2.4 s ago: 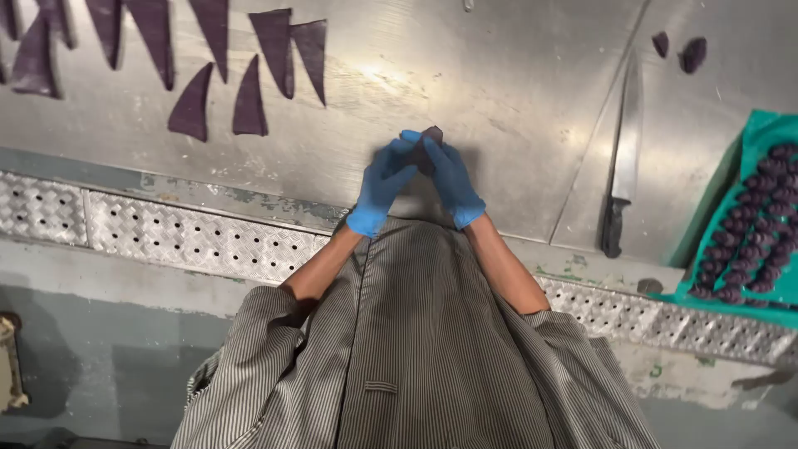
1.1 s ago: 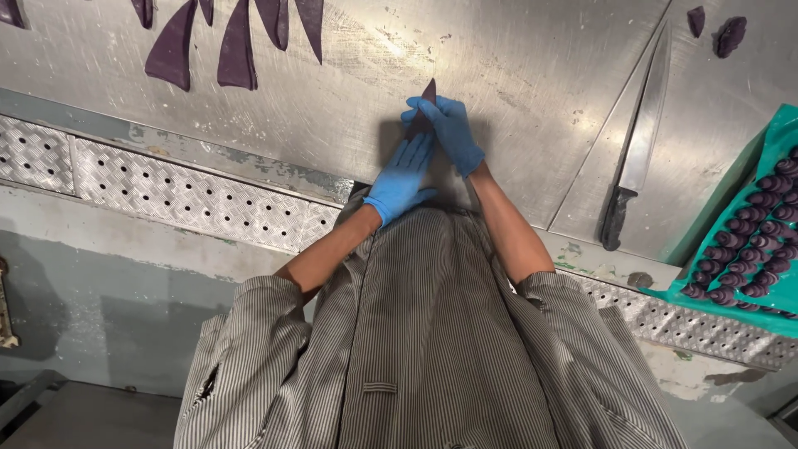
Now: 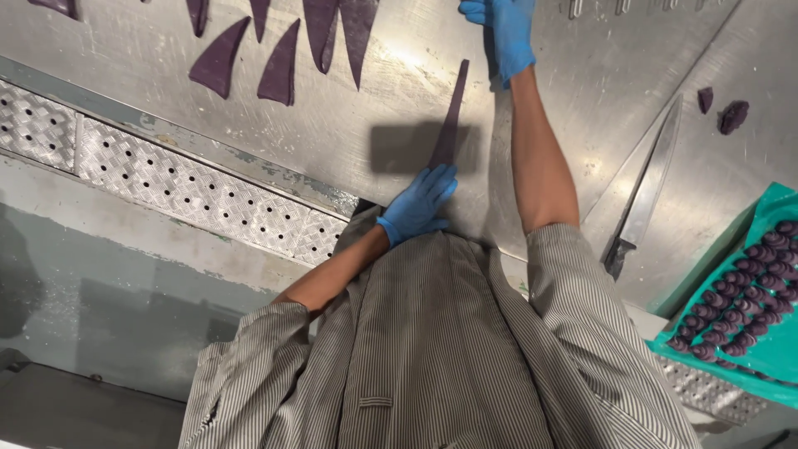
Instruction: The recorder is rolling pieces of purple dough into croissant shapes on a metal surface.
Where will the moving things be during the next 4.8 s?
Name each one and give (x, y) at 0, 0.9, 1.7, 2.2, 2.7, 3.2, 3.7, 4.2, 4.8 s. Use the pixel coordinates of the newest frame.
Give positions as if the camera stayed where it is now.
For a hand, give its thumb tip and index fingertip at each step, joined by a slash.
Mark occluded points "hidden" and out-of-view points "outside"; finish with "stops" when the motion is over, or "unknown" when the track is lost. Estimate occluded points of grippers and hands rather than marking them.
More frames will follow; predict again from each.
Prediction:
purple dough piece: (448, 127) (431, 130) (426, 131) (428, 133) (428, 132) (428, 133) (424, 134) stops
left hand: (451, 227)/(450, 180) (405, 167)/(400, 166) (402, 161)/(402, 149) (415, 173)/(415, 161) (416, 166)/(413, 159) (418, 169)/(416, 160) (415, 161)/(412, 153) (417, 158)/(414, 147) (419, 153)/(416, 140)
right hand: outside (439, 177)/(439, 168) (441, 172)/(442, 163) (428, 175)/(434, 161) (424, 168)/(435, 158) (433, 163)/(431, 153) (419, 163)/(423, 152) (419, 161)/(422, 143) (420, 155)/(423, 137)

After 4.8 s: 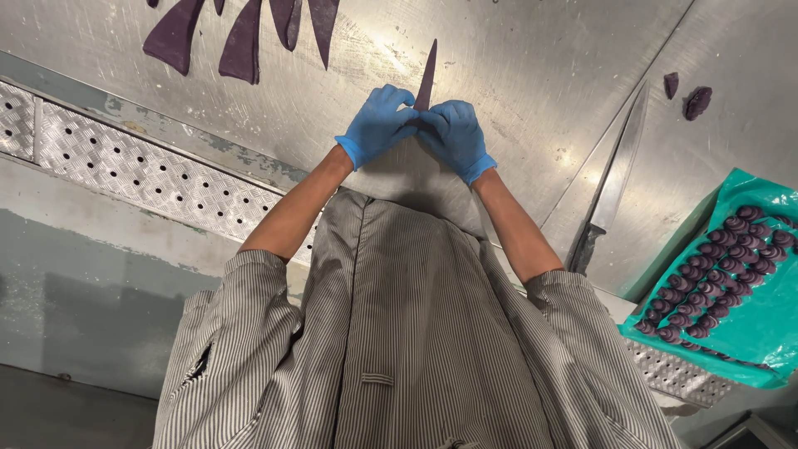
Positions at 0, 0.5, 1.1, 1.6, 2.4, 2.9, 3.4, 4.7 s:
purple dough piece: (421, 105) (422, 106) (444, 99) (512, 157) (546, 174) (545, 179) (544, 181) (567, 204)
left hand: (417, 130)/(414, 116) (415, 127)/(416, 114) (434, 98)/(439, 86) (494, 159)/(508, 138) (515, 178)/(527, 148) (523, 185)/(537, 153) (528, 189)/(542, 157) (548, 214)/(567, 178)
right hand: (418, 133)/(422, 114) (418, 128)/(423, 109) (447, 114)/(479, 58) (524, 178)/(548, 103) (552, 197)/(588, 121) (558, 199)/(598, 124) (558, 194)/(604, 125) (574, 217)/(628, 167)

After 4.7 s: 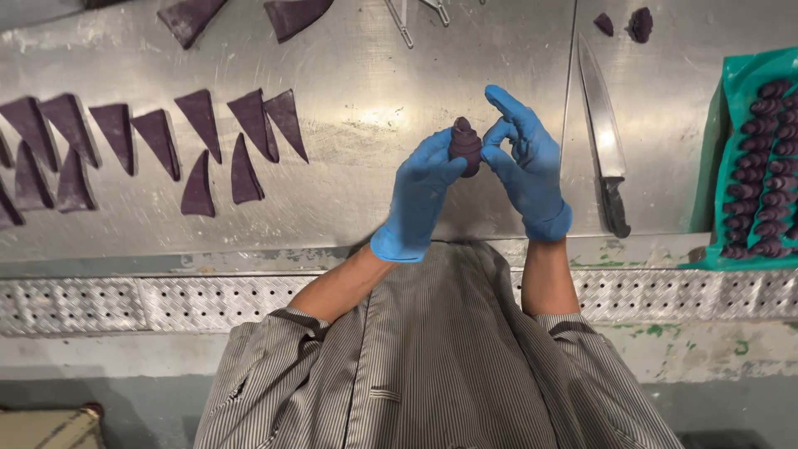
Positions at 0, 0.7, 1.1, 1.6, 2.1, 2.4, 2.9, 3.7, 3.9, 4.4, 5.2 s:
purple dough piece: (465, 147) (585, 169) (708, 175) outside outside outside stops
purple dough piece: (286, 118) (286, 118) (286, 118) (286, 118) (286, 118) (286, 118) (285, 135) (392, 170) (401, 179) (397, 175) (385, 145)
left hand: (459, 163)/(463, 129) (525, 164)/(543, 144) (569, 157)/(567, 125) (483, 138)/(488, 136) (433, 142)/(439, 141) (317, 147)/(301, 132) (287, 111)/(281, 102) (395, 184)/(386, 160) (415, 198)/(409, 186) (445, 232)/(426, 198) (455, 225)/(429, 192)
right hand: (481, 154)/(495, 92) (551, 167)/(554, 126) (621, 174)/(605, 174) outside/(772, 152) (778, 131)/(767, 155) (763, 173)/(768, 180) (526, 153)/(539, 132) (412, 157)/(391, 160) (402, 162)/(389, 167) (394, 166)/(388, 173) (362, 97)/(357, 108)

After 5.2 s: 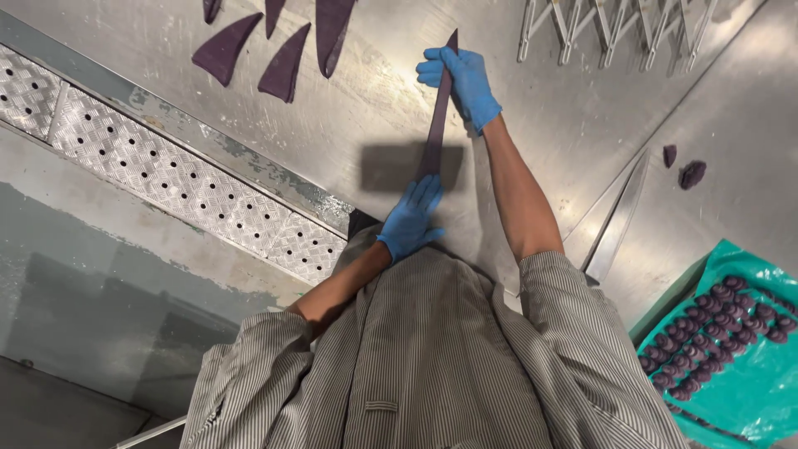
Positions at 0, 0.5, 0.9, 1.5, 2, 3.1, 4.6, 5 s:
purple dough piece: (438, 122) (440, 100) (430, 126) (417, 132) stops
left hand: (443, 234)/(439, 188) (450, 229)/(441, 185) (427, 227)/(436, 188) (390, 166)/(387, 165) (397, 162)/(393, 161) (401, 169)/(398, 159) (406, 160)/(403, 153) (408, 155)/(406, 145)
right hand: (444, 49)/(428, 53) outside (459, 105)/(465, 80) (432, 177)/(428, 166) (422, 172)/(423, 164) (409, 167)/(418, 161) (413, 158)/(414, 149) (412, 155)/(414, 144)

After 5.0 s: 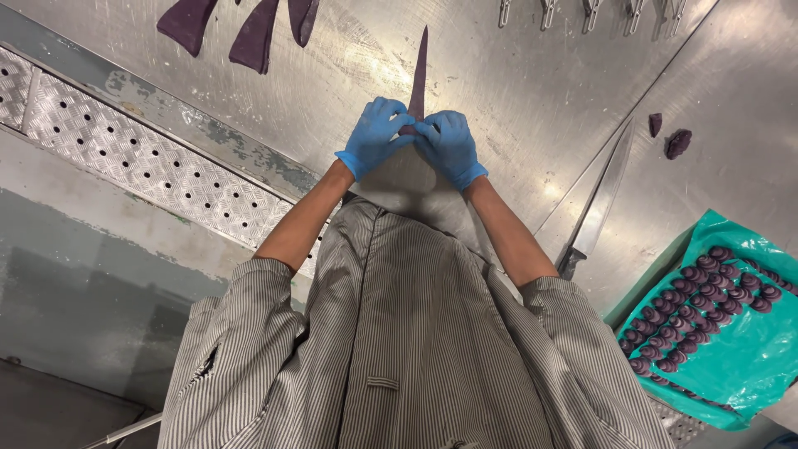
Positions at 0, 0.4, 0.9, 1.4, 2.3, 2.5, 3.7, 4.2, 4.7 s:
purple dough piece: (416, 109) (415, 108) (418, 106) (461, 127) (545, 238) (547, 240) (557, 257) stops
left hand: (411, 138)/(409, 127) (408, 136)/(409, 121) (416, 134)/(424, 103) (448, 127)/(458, 116) (531, 252)/(544, 223) (534, 253)/(546, 212) (550, 271)/(565, 234) (554, 273)/(567, 236) (550, 267)/(564, 230)
right hand: (415, 137)/(417, 125) (414, 132)/(416, 117) (415, 131)/(422, 117) (464, 138)/(478, 89) (550, 255)/(579, 199) (557, 259)/(587, 201) (573, 267)/(604, 213) (578, 267)/(613, 212) (581, 264)/(614, 213)

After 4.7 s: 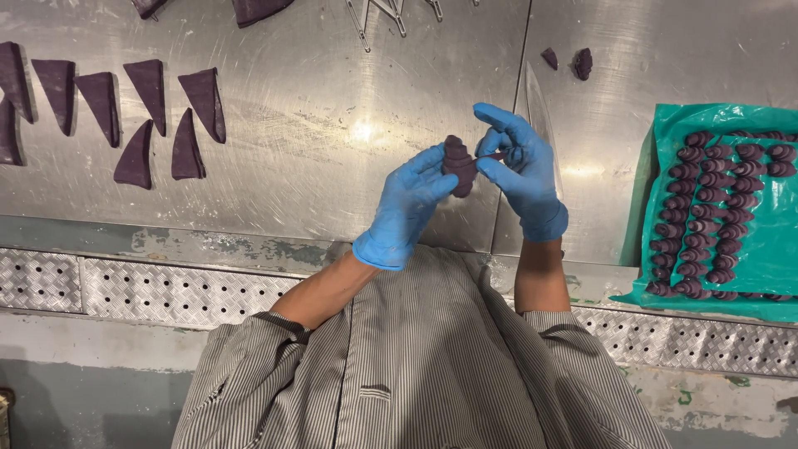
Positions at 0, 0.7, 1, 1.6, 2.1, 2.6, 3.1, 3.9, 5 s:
purple dough piece: (459, 166) (459, 166) (457, 166) (499, 180) (583, 202) (730, 255) (709, 233) hidden hidden
left hand: (450, 179)/(458, 148) (455, 181)/(458, 144) (455, 184)/(460, 148) (486, 190)/(494, 152) (575, 193)/(578, 165) (506, 174)/(507, 164) (490, 174)/(491, 163) (189, 140)/(169, 126) unknown
right hand: (481, 166)/(479, 110) (481, 169)/(480, 113) (479, 170)/(479, 115) (518, 184)/(530, 135) (594, 211)/(588, 184) (747, 256)/(724, 258) (731, 229)/(717, 249) (405, 167)/(404, 164) (353, 175)/(360, 160)

